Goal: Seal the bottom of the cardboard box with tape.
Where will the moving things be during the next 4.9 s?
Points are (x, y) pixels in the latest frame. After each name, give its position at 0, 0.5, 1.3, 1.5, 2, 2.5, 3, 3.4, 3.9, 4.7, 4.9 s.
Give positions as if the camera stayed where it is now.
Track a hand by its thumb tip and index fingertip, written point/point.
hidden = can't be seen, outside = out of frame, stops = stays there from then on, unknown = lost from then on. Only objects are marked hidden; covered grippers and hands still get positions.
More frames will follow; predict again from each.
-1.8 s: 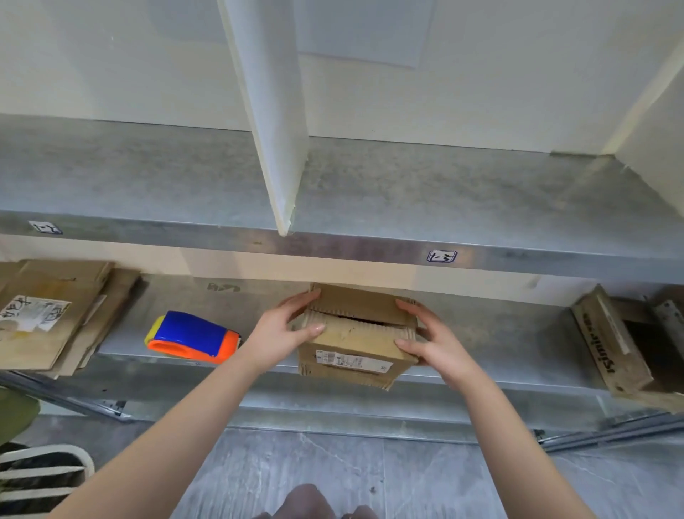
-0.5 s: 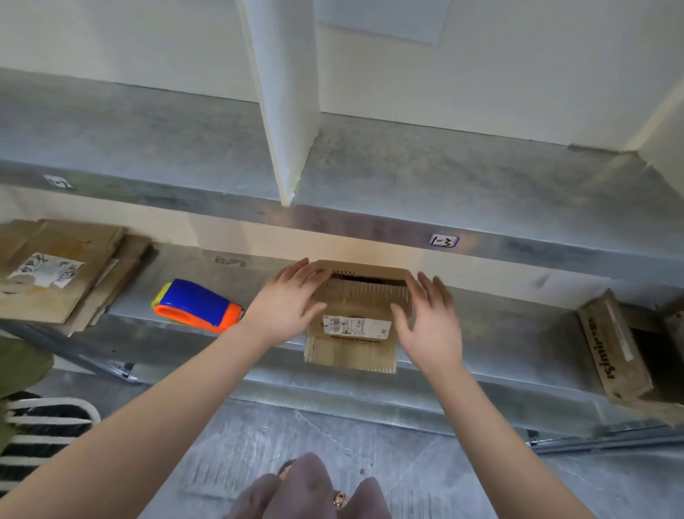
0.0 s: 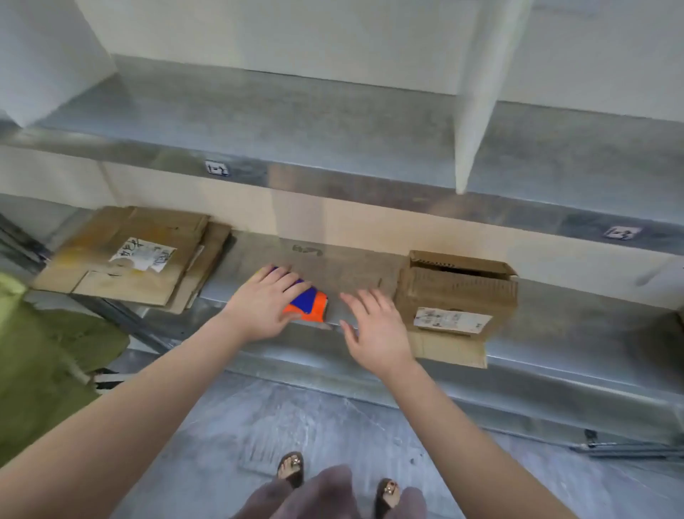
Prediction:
blue and orange tape dispenser: (291, 299) (286, 295) (274, 297) (273, 299) (247, 291) (292, 277) (376, 273) (400, 254) (394, 248) (385, 260) (382, 262)
left hand: (299, 317)/(298, 293) (279, 308)/(291, 278) (269, 308)/(283, 280) (269, 309)/(280, 281) (241, 304)/(256, 272) (273, 284)/(296, 253) (358, 292)/(376, 250) (388, 276)/(401, 229) (390, 259)/(397, 221) (382, 271)/(385, 238) (377, 273)/(380, 237)
right hand: (345, 322)/(347, 299) (327, 324)/(340, 304) (328, 323)/(338, 302) (326, 328)/(335, 301) (316, 322)/(329, 296) (341, 302)/(338, 292) (443, 293)/(442, 299) (551, 293)/(552, 296) (561, 289)/(564, 296) (508, 300)/(504, 304) (498, 298)/(504, 301)

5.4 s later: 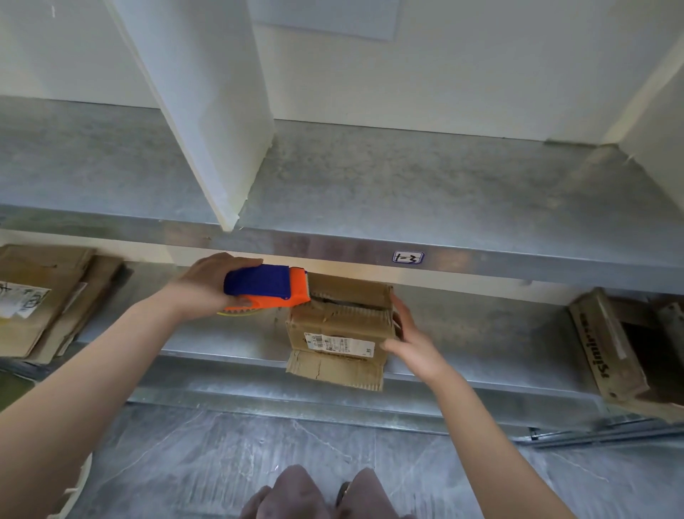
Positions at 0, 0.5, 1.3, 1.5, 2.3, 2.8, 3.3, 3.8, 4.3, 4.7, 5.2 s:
blue and orange tape dispenser: (263, 288) (262, 292) (209, 291) (210, 294) (250, 296) (254, 299) (247, 303) (229, 320) (223, 323) stops
left hand: (251, 302)/(260, 260) (251, 309)/(253, 264) (196, 310)/(211, 266) (202, 308)/(220, 272) (248, 302)/(260, 283) (258, 305)/(258, 287) (257, 311)/(261, 294) (236, 337)/(241, 307) (268, 326)/(265, 284) (318, 322)/(322, 291) (316, 327)/(319, 277)
right hand: (376, 342)/(388, 294) (360, 331)/(382, 284) (357, 320)/(376, 284) (357, 320)/(376, 285) (356, 317)/(376, 283) (357, 318)/(378, 284) (355, 317)/(375, 282) (357, 315)/(377, 281) (352, 316)/(376, 281) (350, 319)/(355, 288) (356, 323)/(359, 290)

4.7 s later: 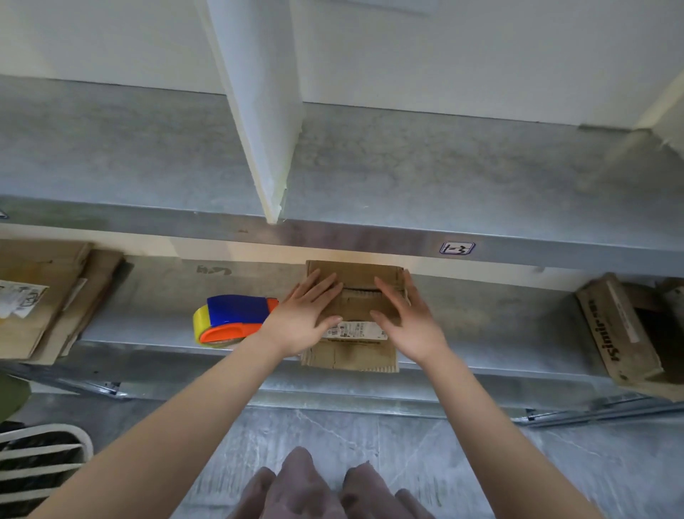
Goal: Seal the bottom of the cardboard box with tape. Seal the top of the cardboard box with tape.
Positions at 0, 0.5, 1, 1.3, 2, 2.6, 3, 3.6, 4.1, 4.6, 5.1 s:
blue and orange tape dispenser: (236, 320) (236, 320) (236, 320) (236, 320) (236, 320) (234, 317) (238, 315) (228, 321) (225, 327) (195, 309) (250, 302)
left hand: (339, 314)/(340, 283) (338, 320)/(337, 268) (344, 355)/(315, 296) (347, 347)/(335, 301) (267, 340)/(270, 305) (234, 338)/(241, 297) (239, 331)/(248, 294) (221, 330)/(239, 299) (221, 338)/(239, 302) (174, 318)/(207, 288) (227, 321)/(251, 276)
right hand: (371, 310)/(374, 279) (377, 314)/(379, 281) (357, 344)/(357, 304) (363, 346)/(379, 303) (322, 341)/(325, 307) (267, 337)/(280, 307) (275, 337)/(289, 310) (274, 339)/(289, 310) (272, 339)/(285, 307) (275, 314)/(282, 294) (332, 307)/(331, 312)

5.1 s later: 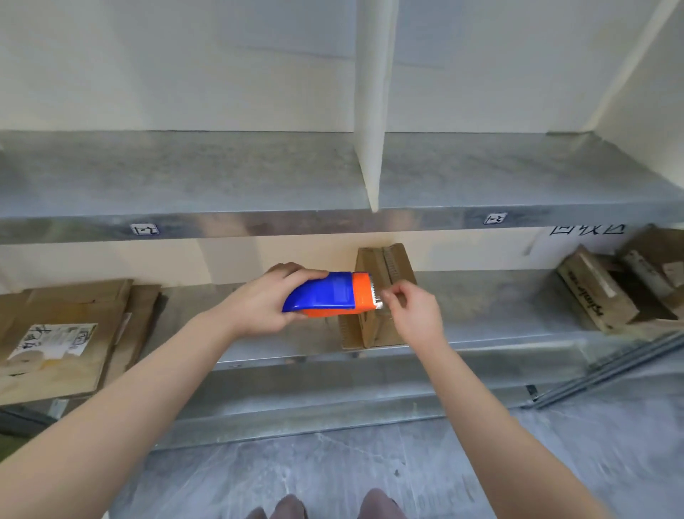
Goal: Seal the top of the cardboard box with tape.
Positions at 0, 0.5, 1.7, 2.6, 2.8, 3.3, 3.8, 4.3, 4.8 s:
blue and orange tape dispenser: (324, 294) (320, 316) (335, 304) (338, 314) (339, 310) (330, 311) (315, 333) (307, 333) (300, 331)
left hand: (307, 312)/(324, 271) (305, 333)/(315, 291) (327, 316)/(337, 282) (331, 318)/(342, 303) (330, 310)/(344, 300) (320, 320)/(329, 291) (311, 339)/(322, 314) (298, 340)/(311, 314) (353, 314)/(339, 286)
right hand: (386, 292)/(386, 296) (458, 291)/(461, 299) (404, 302)/(409, 280) (398, 300)/(405, 277) (398, 299)/(406, 277) (400, 300)/(407, 276) (397, 299)/(405, 276) (401, 299)/(407, 275) (413, 314)/(422, 282)

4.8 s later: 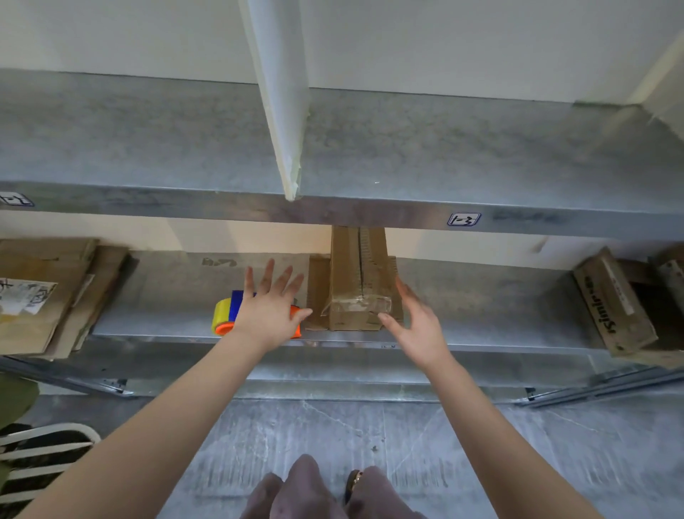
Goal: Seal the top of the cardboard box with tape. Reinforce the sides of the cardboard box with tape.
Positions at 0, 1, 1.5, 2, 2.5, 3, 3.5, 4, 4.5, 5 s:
small brown cardboard box: (358, 279) (357, 282) (359, 281) (363, 283) (375, 286) (375, 303) (387, 312) (369, 295) stops
left hand: (311, 304)/(303, 270) (344, 314)/(331, 286) (350, 301)/(330, 289) (352, 312)/(354, 277) (371, 312)/(366, 285) (359, 293)/(353, 265) (374, 320)/(352, 285) (378, 326)/(356, 288) (362, 324)/(357, 288) (254, 342)/(251, 304)
right hand: (379, 312)/(397, 276) (379, 325)/(385, 277) (377, 308)/(385, 274) (387, 306)/(390, 279) (392, 310)/(402, 285) (404, 309)/(426, 278) (414, 310)/(426, 278) (397, 307)/(408, 282) (383, 325)/(390, 292) (272, 335)/(275, 305)

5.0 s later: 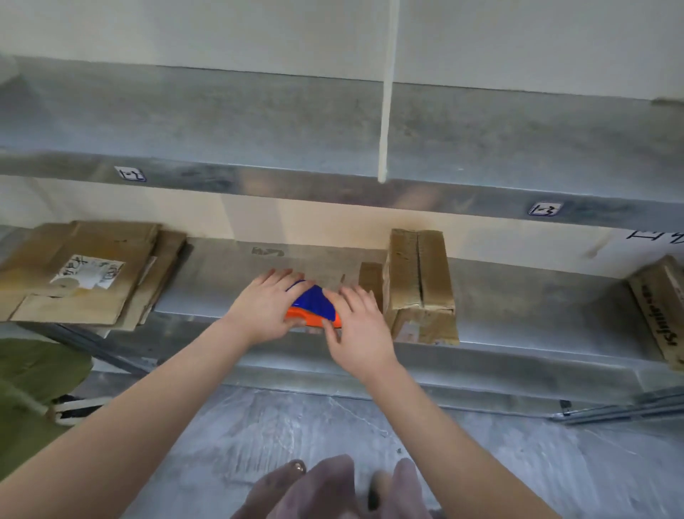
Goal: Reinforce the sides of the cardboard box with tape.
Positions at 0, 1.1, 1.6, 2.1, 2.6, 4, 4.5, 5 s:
blue and orange tape dispenser: (303, 304) (300, 312) (261, 293) (322, 272) (386, 298) (354, 288) (322, 290) (347, 300)
left hand: (308, 326)/(305, 290) (295, 320)/(309, 289) (250, 306)/(270, 273) (295, 277)/(325, 248) (359, 305)/(385, 271) (337, 299)/(355, 262) (304, 305)/(322, 268) (339, 303)/(354, 278)
right hand: (327, 320)/(329, 292) (343, 334)/(351, 311) (331, 322)/(338, 299) (381, 291)/(376, 283) (461, 310)/(462, 324) (430, 297)/(440, 273) stops

